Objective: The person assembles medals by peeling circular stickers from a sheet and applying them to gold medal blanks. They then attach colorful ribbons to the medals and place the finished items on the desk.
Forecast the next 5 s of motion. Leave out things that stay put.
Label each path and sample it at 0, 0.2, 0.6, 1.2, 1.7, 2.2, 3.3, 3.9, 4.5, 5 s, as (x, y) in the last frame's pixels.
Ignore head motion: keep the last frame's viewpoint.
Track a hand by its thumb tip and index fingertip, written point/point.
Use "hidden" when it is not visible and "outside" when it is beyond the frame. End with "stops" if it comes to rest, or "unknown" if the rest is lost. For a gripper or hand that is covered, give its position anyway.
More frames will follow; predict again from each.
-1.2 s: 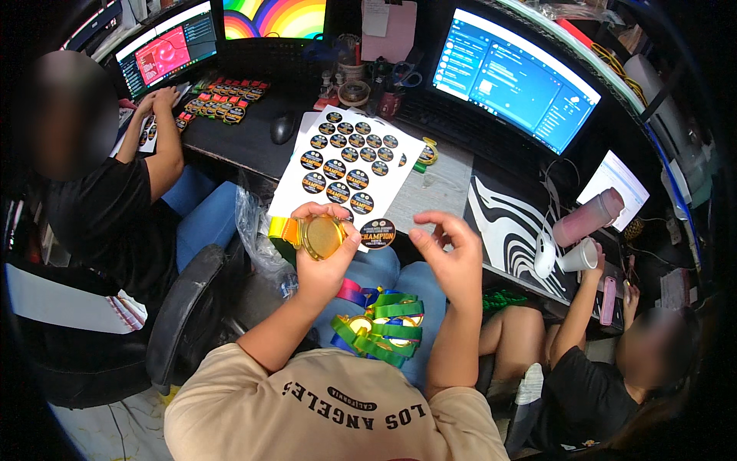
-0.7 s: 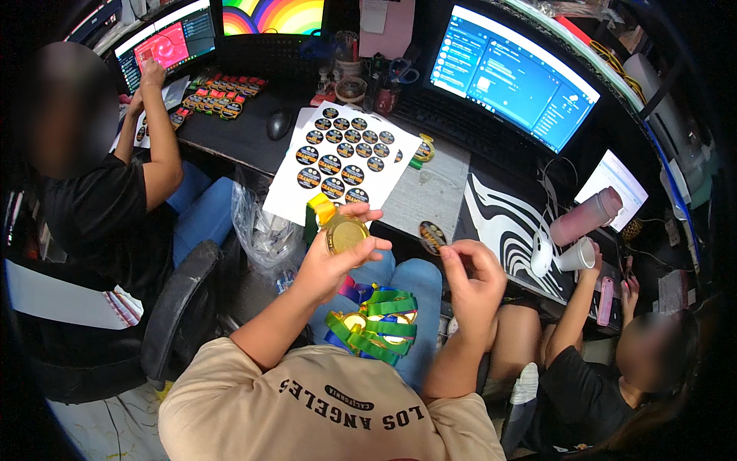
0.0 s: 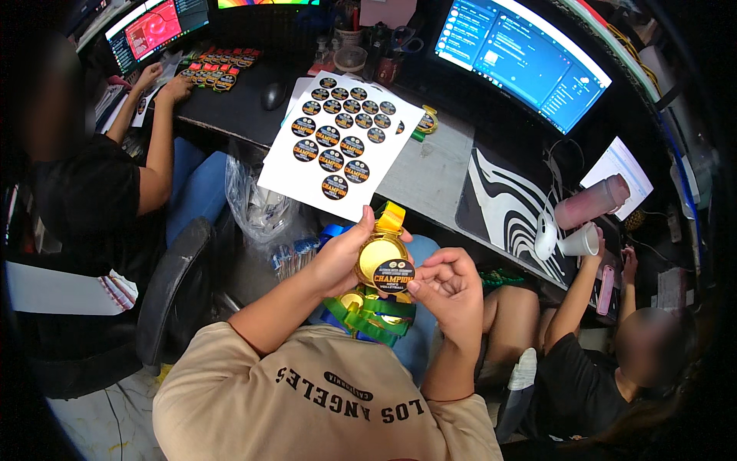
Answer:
gold medal with rainbow ribbon: (382, 259) (384, 261) (387, 261) (387, 260) (388, 261) (388, 261) (382, 254) (383, 254) (390, 316) (392, 328)
round black champion sticker: (394, 275) (389, 274) (387, 265) (387, 263) (388, 262) (387, 262) (381, 255) (383, 255) (389, 318) hidden
left hand: (362, 204)/(411, 238) (363, 206)/(406, 234) (364, 209)/(408, 234) (364, 209)/(408, 236) (363, 209)/(407, 237) (362, 210)/(407, 233) (356, 201)/(405, 230) (347, 194)/(405, 221) (411, 293)/(426, 295) (401, 326)/(411, 327)
right hand: (415, 282)/(431, 258) (409, 279)/(425, 260) (409, 273)/(424, 257) (407, 271)/(421, 258) (408, 268)/(420, 257) (409, 266)/(421, 256) (412, 262)/(424, 260) (358, 298)/(366, 260) (446, 236)/(391, 230) (538, 167)/(524, 211)

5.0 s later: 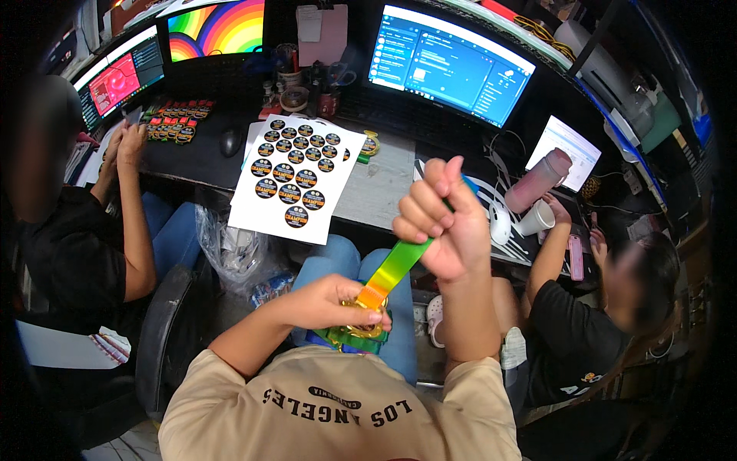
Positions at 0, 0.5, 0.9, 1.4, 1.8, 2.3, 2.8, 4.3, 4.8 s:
gold medal with rainbow ribbon: (364, 319) (364, 330) (388, 331) (337, 358) (349, 310) (363, 309) (354, 301) (396, 310) (397, 261)
round black champion sticker: hidden hidden hidden hidden hidden hidden hidden (396, 310) (397, 261)
left hand: (374, 321)/(385, 322) (398, 301)/(402, 313) (438, 264)/(456, 258) (434, 244)/(461, 253) (419, 232)/(452, 226) (451, 240)/(468, 178) (439, 206)/(454, 158) (386, 286)/(408, 271) (392, 271)/(404, 245)
right hand: (455, 157)/(447, 193) (494, 126)/(481, 179) (499, 99)/(471, 139) (559, 160)/(570, 111) (434, 222)/(442, 211) (386, 247)/(391, 243) (368, 280)/(361, 266) (429, 273)/(430, 272) (407, 261)/(418, 226)

